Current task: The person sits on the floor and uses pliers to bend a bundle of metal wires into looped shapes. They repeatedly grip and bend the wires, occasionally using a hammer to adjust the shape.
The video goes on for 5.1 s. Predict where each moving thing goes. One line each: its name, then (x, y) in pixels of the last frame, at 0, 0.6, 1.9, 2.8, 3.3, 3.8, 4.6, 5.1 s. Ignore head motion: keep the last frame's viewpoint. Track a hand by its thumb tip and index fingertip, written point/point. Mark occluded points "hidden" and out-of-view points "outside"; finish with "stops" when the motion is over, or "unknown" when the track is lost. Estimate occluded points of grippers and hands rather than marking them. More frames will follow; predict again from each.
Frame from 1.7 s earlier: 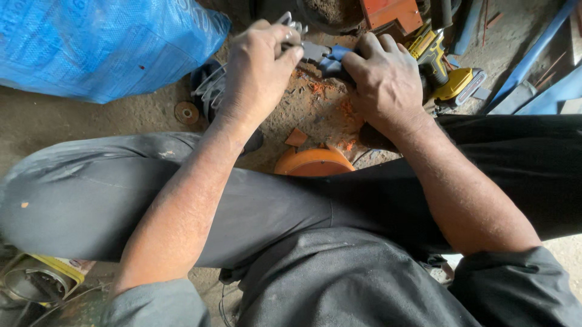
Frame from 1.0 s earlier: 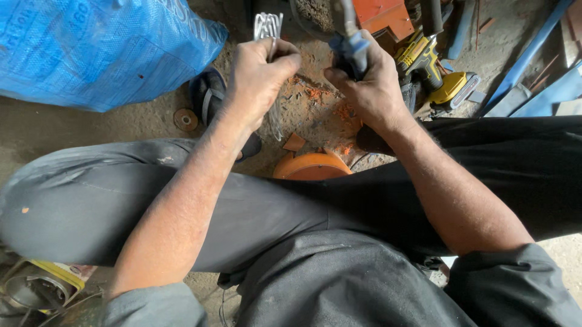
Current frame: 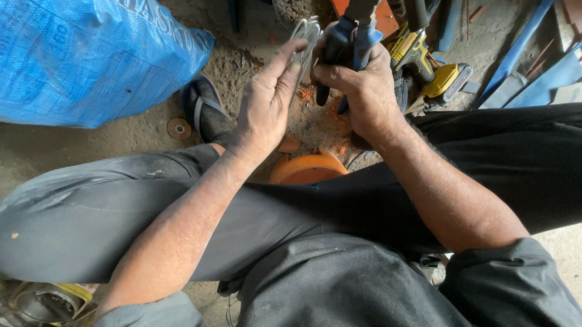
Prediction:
coiled bundle of silver wire: (301, 55) (307, 54) (293, 53) (177, 104) (186, 110) (218, 59) (219, 78) (247, 72)
pliers with blue and black handles: (355, 36) (363, 32) (362, 34) (307, 69) (313, 48) (292, 60) (293, 61) (303, 54)
left hand: (296, 71)/(303, 53) (306, 76)/(310, 76) (307, 77)/(308, 86) (226, 19)/(225, 61) (234, 29)/(242, 49) (247, 27)/(252, 44) (264, 40)/(262, 59) (244, 32)/(247, 42)
right hand: (317, 74)/(323, 55) (322, 69)/(336, 41) (321, 70)/(334, 42) (305, 97)/(309, 87) (308, 72)/(316, 55) (287, 95)/(286, 89) (291, 97)/(300, 89) (302, 79)/(314, 67)

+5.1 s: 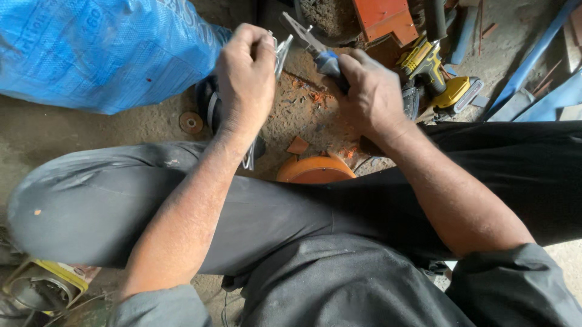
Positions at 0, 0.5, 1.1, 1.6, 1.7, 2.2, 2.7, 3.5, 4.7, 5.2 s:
coiled bundle of silver wire: (273, 73) (232, 85) (267, 61) (289, 100) (285, 104) (316, 74) (322, 53) (329, 51) (314, 63) (298, 57)
pliers with blue and black handles: (326, 59) (331, 58) (349, 48) (329, 69) (321, 80) (378, 36) (393, 28) (390, 33) (400, 27) (384, 39)
left hand: (273, 35)/(275, 44) (297, 50)/(293, 40) (296, 61)/(295, 57) (313, 83)/(310, 84) (312, 84)/(308, 86) (316, 79)/(329, 62) (316, 72)/(326, 74) (329, 75)/(334, 81) (312, 73)/(316, 84) (295, 57)/(300, 69)
right hand: (323, 83)/(335, 73) (347, 77)/(349, 65) (332, 76)/(344, 60) (317, 85)/(330, 60) (319, 91)/(327, 65) (342, 70)/(352, 60) (350, 65)/(359, 50) (353, 66)/(354, 49) (368, 44)/(379, 28) unknown

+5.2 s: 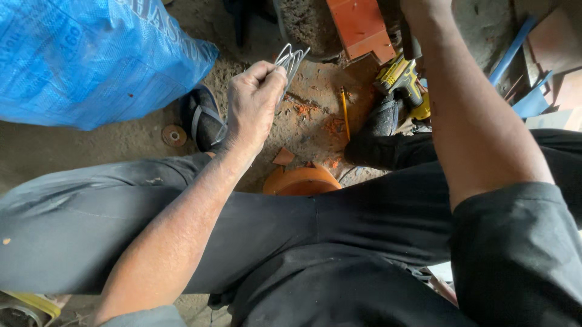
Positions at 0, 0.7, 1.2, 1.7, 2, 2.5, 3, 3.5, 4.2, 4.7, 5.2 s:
coiled bundle of silver wire: (286, 71) (286, 62) (286, 61) (258, 84) (253, 99) (224, 104) (237, 64) (298, 111) (311, 91) (328, 106) (335, 77)
pliers with blue and black handles: (368, 55) (352, 68) (312, 88) (315, 88) (313, 86) (323, 87) (342, 69) (335, 77) (379, 62) (390, 69) (386, 70)
left hand: (283, 71)/(288, 82) (284, 69)/(290, 81) (286, 69)/(293, 81) (291, 71)/(296, 81) (281, 65)/(283, 79) (292, 81)/(291, 77) (287, 75)/(287, 75) (311, 99)/(312, 99) (313, 95)/(318, 80) (324, 97)/(328, 103) (330, 97)/(337, 96)

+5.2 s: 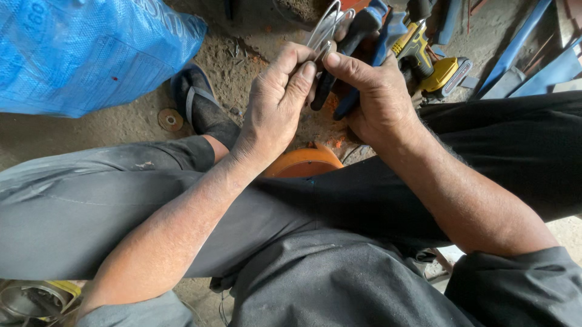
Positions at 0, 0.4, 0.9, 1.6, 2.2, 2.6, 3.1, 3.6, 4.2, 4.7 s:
coiled bundle of silver wire: (320, 41) (297, 45) (293, 50) (212, 69) (224, 60) (233, 60) (234, 67) (205, 64) (230, 49) (283, 87)
pliers with blue and black handles: (377, 29) (374, 28) (371, 27) (320, 52) (314, 38) (293, 57) (296, 51) (303, 56) (314, 65) (324, 21)
left hand: (315, 66)/(324, 64) (314, 67)/(319, 73) (313, 66)/(316, 81) (244, 20)/(245, 42) (250, 20)/(257, 40) (261, 27)/(264, 48) (266, 33)/(269, 52) (257, 36)/(255, 30) (262, 41)/(262, 43) (296, 53)/(300, 46)
right hand: (334, 57)/(334, 42) (330, 59)/(326, 43) (327, 59)/(327, 43) (310, 81)/(315, 68) (305, 72)/(307, 63) (288, 88)/(296, 84) (294, 83)/(302, 74) (311, 75)/(319, 61) (330, 64)/(332, 59) (300, 58)/(313, 36)

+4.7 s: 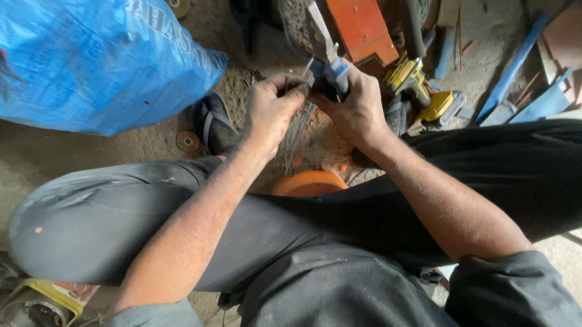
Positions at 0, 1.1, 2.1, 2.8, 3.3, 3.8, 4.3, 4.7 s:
coiled bundle of silver wire: (293, 118) (311, 76) (307, 77) (304, 84) (303, 85) (234, 94) (236, 95) (241, 88)
pliers with blue and black handles: (329, 65) (362, 54) (365, 61) (364, 64) (363, 66) (327, 82) (325, 69) (304, 81)
left hand: (305, 90)/(308, 85) (312, 92)/(317, 90) (315, 93)/(318, 101) (315, 94)/(319, 100) (316, 95)/(319, 102) (260, 64)/(265, 76) (257, 63)/(262, 74) (264, 61)/(268, 71)
right hand: (308, 95)/(320, 77) (327, 87)/(331, 79) (326, 88)/(332, 76) (323, 93)/(332, 77) (322, 94)/(330, 79) (318, 105)/(322, 100) (320, 92)/(325, 82) (298, 106)/(302, 105)

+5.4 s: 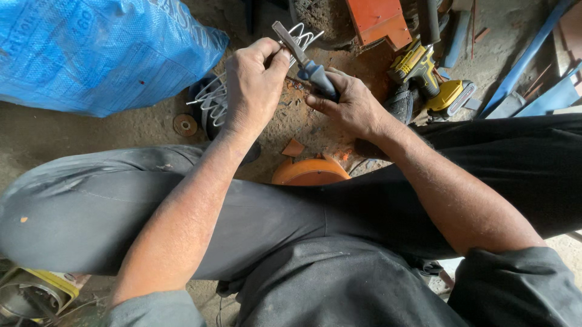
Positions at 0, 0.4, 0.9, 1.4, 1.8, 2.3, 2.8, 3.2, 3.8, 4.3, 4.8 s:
coiled bundle of silver wire: (250, 74) (246, 89) (236, 92) (239, 54) (299, 105) (323, 63) (320, 45) (311, 50) (311, 60) (302, 67) (219, 74)
pliers with blue and black handles: (311, 70) (312, 72) (320, 79) (337, 53) (339, 58) (373, 38) (385, 42) (385, 46) (381, 45) (381, 49) (328, 72)
left hand: (286, 50)/(287, 61) (279, 55)/(281, 62) (285, 69)/(283, 67) (287, 59)/(285, 62) (313, 79)/(313, 83) (310, 75)/(322, 67) (319, 76)/(327, 80) (325, 77)/(327, 83) (327, 77)/(323, 88) (328, 80)/(323, 94) (264, 36)/(264, 51)
right hand: (305, 101)/(312, 90) (310, 96)/(317, 90) (329, 91)/(332, 82) (326, 84)/(337, 65) (314, 87)/(328, 70) (335, 78)/(344, 65) (343, 69)/(344, 60) (344, 70)/(342, 59) (345, 72)/(346, 59) (344, 79)/(345, 66) (314, 103)/(322, 89)

